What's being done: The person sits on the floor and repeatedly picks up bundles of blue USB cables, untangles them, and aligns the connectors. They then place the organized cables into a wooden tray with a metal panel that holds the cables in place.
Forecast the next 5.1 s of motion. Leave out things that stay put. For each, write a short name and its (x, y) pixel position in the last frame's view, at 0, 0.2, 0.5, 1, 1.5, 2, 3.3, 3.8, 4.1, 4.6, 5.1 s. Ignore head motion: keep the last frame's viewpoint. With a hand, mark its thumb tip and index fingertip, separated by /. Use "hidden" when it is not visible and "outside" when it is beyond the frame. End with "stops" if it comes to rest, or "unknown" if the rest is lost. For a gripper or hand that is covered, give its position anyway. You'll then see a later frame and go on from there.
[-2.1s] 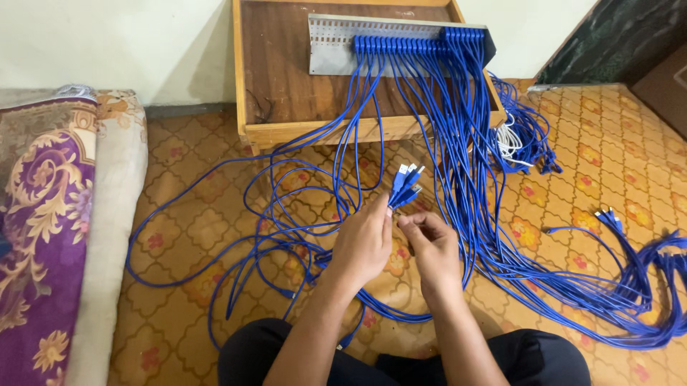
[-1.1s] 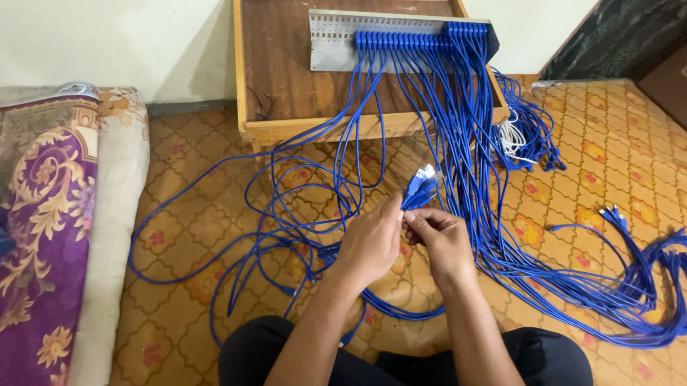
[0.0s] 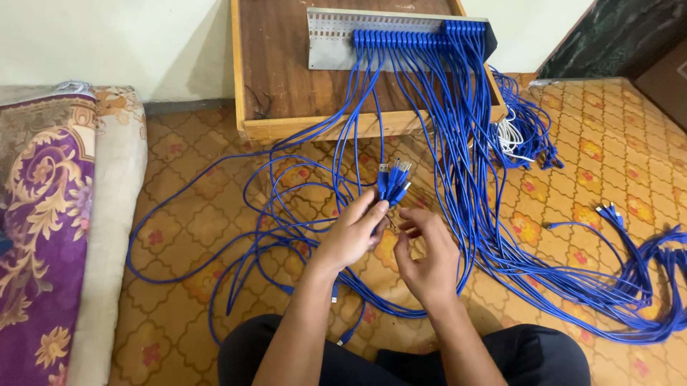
bundle of blue USB cables: (389, 195) (387, 196) (392, 202) (390, 205) (398, 194) (407, 204) (417, 205) (408, 202) (402, 202) (430, 210) (451, 222)
left hand: (387, 206)/(393, 206) (383, 206)/(392, 203) (387, 212)/(392, 217) (387, 214)/(389, 221) (398, 206)/(399, 207) (401, 218)/(398, 215) (410, 217)/(408, 212) (404, 215)/(402, 220) (398, 215)/(398, 223) (416, 223)/(415, 225) (429, 237)/(437, 230)
right hand: (402, 233)/(406, 213) (392, 229)/(394, 214) (393, 232)/(388, 222) (399, 241)/(386, 226) (402, 216)/(406, 213) (405, 224)/(400, 231) (412, 224)/(410, 226) (427, 230)/(411, 232) (402, 239)/(405, 226) (418, 234)/(413, 237) (432, 242)/(431, 243)

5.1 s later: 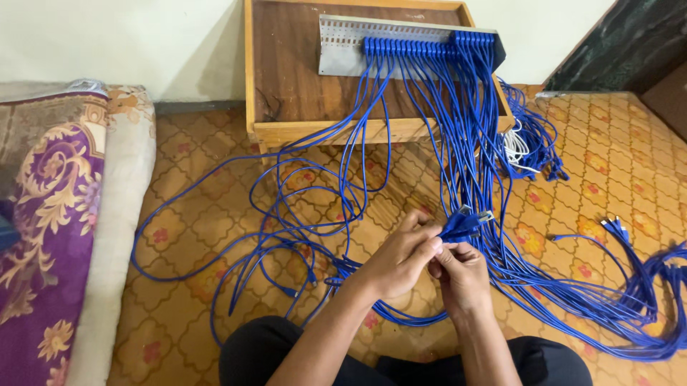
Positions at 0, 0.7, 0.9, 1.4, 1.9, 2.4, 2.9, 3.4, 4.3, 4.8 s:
bundle of blue USB cables: (457, 227) (499, 302) (527, 322) (523, 362) (575, 375) (565, 372) (660, 310) (606, 335) (631, 308) (606, 315)
left hand: (436, 241)/(443, 235) (449, 319)/(445, 302) (439, 347)/(419, 341) outside/(410, 384) outside outside (581, 320)/(563, 311) (546, 332)/(540, 320) (575, 290)/(576, 281) (544, 296)/(542, 295)
right hand: (438, 248)/(436, 248) (602, 274)/(570, 272) (661, 269)/(634, 267) (534, 259)/(514, 254) (669, 291)/(650, 289) (604, 308)/(583, 297) outside (645, 304)/(637, 311) outside (559, 303)/(549, 301)

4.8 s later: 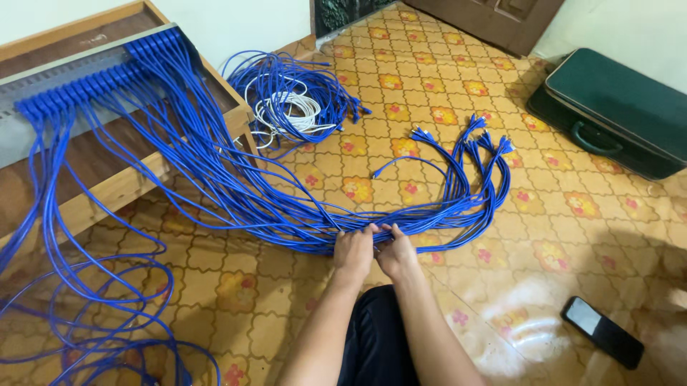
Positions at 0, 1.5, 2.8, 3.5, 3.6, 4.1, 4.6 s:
bundle of blue USB cables: (413, 224) (340, 247) stops
bunch of loose blue USB cables: (86, 295) (86, 295) (148, 257) (131, 246) (127, 249) (109, 269) (166, 265)
left hand: (366, 237)/(368, 236) (51, 301)/outside (132, 284)/(120, 261) (148, 286)/(130, 263) (142, 284)/(125, 265) (93, 290)/(69, 289) (165, 280)/(169, 289)
right hand: (397, 225)/(387, 230) (168, 282)/(167, 259) (183, 247)/(177, 238) (136, 241)/(138, 247) (126, 250)/(123, 245) (124, 222)/(119, 235) (156, 226)/(159, 218)

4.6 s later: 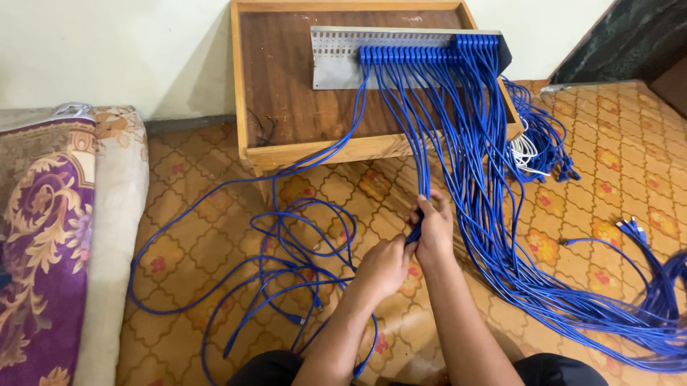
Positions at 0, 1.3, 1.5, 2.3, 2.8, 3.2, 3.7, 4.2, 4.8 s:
bunch of loose blue USB cables: (414, 231) (337, 201) (347, 214) (336, 220) (326, 213) (351, 222) (365, 227) (386, 236) (395, 260)
left hand: (413, 244)/(402, 250) (396, 243)/(388, 241) (389, 238)/(383, 228) (340, 224)/(297, 193) (326, 218)/(313, 202) (363, 227)/(352, 196) (378, 256)/(352, 193) (390, 250)/(386, 222) (399, 200)/(400, 228)
right hand: (420, 195)/(425, 190) (367, 151)/(361, 152) (367, 152)/(366, 154) (349, 176)/(351, 178) (381, 206)/(371, 189) (321, 289)/(325, 248) (363, 185)/(349, 203) (383, 169)/(376, 179) (482, 280)/(406, 190)

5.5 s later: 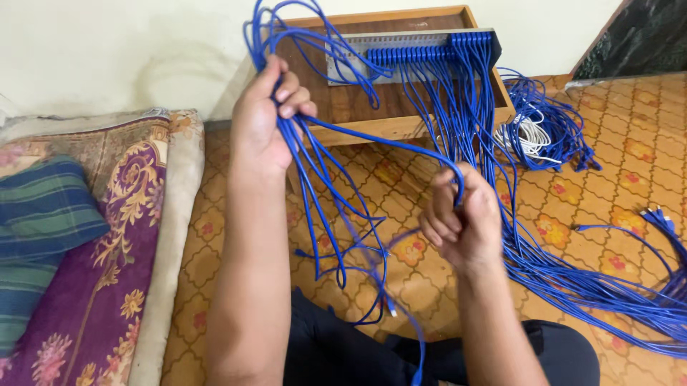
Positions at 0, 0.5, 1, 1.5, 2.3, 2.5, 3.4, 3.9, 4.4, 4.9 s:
bunch of loose blue USB cables: (295, 134) (355, 131) (341, 148) (334, 212) (328, 228) (359, 224) (377, 203) (367, 180) (374, 169) (381, 147)
left hand: (267, 53)/(278, 66) (319, 36)/(330, 53) (298, 59)/(310, 77) (313, 150)/(314, 164) (293, 168)/(329, 170) (354, 195)/(366, 185) (378, 211)/(375, 228) (368, 138)/(379, 151) (381, 154)/(379, 158) (388, 138)/(371, 124)
right hand: (484, 195)/(448, 186) (411, 248)/(376, 178) (432, 247)/(388, 175) (354, 262)/(349, 245) (353, 277)/(364, 283) (357, 268)/(358, 253) (370, 174)/(382, 160) (359, 193)/(358, 202) (404, 140)/(394, 152) (376, 121)/(369, 127)

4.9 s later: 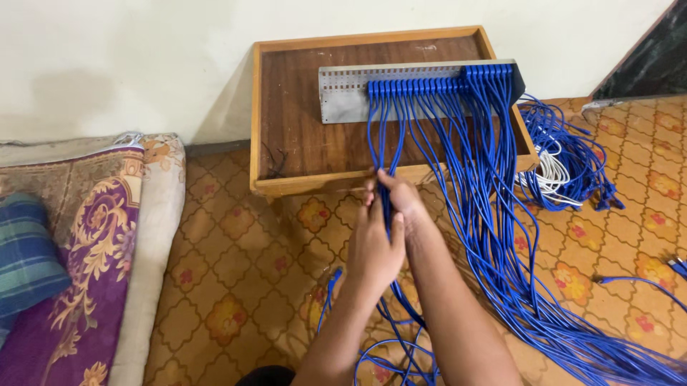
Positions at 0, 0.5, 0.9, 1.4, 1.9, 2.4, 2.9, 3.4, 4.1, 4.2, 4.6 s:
bunch of loose blue USB cables: (385, 209) (381, 220) (378, 224) (382, 230) (381, 239) (379, 243) (381, 243) (380, 219) (379, 258) (369, 257) (377, 305)
left hand: (396, 212)/(375, 190) (380, 155)/(362, 139) (394, 156)/(380, 153) (389, 157)/(378, 160) (386, 161)/(379, 157) (388, 159)/(379, 160) (389, 161)/(379, 163) (389, 205)/(365, 183) (390, 273)/(393, 287) (380, 265)/(383, 285) (344, 234)/(354, 252)
right hand: (380, 170)/(372, 177) (377, 182)/(370, 182) (370, 184)/(364, 192) (368, 190)/(366, 194) (367, 204)/(370, 198) (377, 218)/(372, 206) (375, 220)/(368, 214) (370, 238)/(368, 235) (373, 223)/(373, 219) (380, 234)/(379, 227) (400, 353)/(389, 325)

